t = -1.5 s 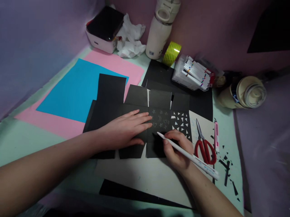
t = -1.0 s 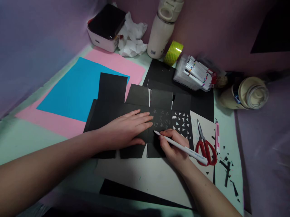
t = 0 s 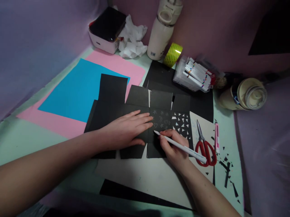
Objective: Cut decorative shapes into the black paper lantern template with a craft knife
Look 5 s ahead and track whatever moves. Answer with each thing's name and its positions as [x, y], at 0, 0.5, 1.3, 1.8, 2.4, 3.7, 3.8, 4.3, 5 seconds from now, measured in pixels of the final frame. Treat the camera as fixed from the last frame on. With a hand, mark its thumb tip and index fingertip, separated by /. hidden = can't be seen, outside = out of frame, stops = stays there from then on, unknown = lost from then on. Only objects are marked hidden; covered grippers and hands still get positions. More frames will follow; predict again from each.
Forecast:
white pen: [180, 146] [182, 148] [179, 148] [181, 147] [182, 147] [179, 149] [179, 149] [183, 149] [207, 145]
right hand: [161, 136]/[160, 137] [162, 137]/[162, 140] [160, 138]/[159, 140] [163, 136]/[162, 139] [163, 136]/[163, 138] [160, 139]/[159, 141] [160, 139]/[159, 141] [162, 138]/[163, 143] [185, 132]/[183, 131]

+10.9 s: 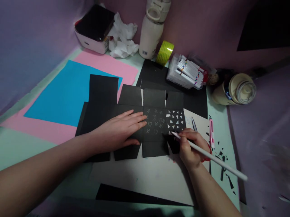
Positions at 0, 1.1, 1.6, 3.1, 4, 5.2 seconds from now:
white pen: [207, 154] [181, 150] [178, 150] [181, 150] [190, 172] [200, 140]
left hand: [139, 143]/[147, 124] [140, 143]/[147, 124] [140, 143]/[147, 124] [139, 143]/[147, 124] [139, 142]/[146, 126] [140, 132]/[143, 129]
right hand: [181, 137]/[179, 138] [160, 140]/[160, 143] [158, 140]/[158, 144] [161, 140]/[163, 145] [165, 156]/[162, 159] [181, 129]/[181, 134]

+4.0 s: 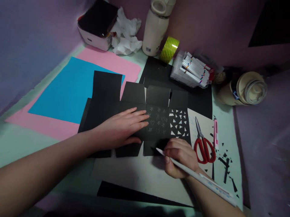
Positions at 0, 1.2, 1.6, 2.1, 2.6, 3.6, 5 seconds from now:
white pen: [193, 174] [204, 141] [202, 139] [202, 140] [198, 146] stops
left hand: [140, 140]/[148, 125] [142, 131]/[144, 128] stops
right hand: [167, 156]/[164, 160] [184, 129]/[184, 134] [184, 128]/[183, 133] [183, 129]/[182, 134] [177, 134]/[177, 138] stops

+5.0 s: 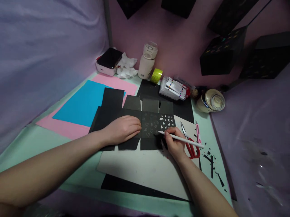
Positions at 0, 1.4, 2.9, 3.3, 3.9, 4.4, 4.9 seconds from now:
white pen: [181, 139] [176, 142] [176, 141] [177, 141] [178, 142] [184, 144] [184, 145]
left hand: [140, 132]/[142, 130] [139, 138]/[144, 130] stops
right hand: [166, 133]/[166, 135] [160, 138]/[159, 139] [160, 137]/[160, 139] [161, 136]/[162, 139] [162, 138]/[163, 141] [166, 137]/[166, 139] [166, 137]/[166, 138]

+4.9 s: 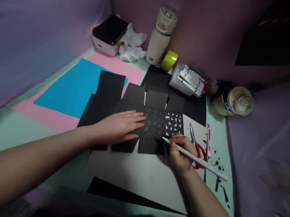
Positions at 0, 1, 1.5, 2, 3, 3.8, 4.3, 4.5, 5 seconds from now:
white pen: [193, 157] [193, 156] [192, 156] [192, 155] [190, 145] [187, 142] stops
left hand: [138, 136]/[144, 126] [138, 136]/[144, 125] [138, 136]/[144, 125] [138, 136]/[144, 126] [143, 156]/[151, 144] [131, 203]/[140, 199] outside unknown
right hand: [171, 142]/[171, 144] [172, 141]/[171, 144] [170, 142]/[170, 145] [171, 141]/[171, 144] [172, 134]/[173, 141] [170, 134]/[170, 140] [173, 133]/[172, 138] stops

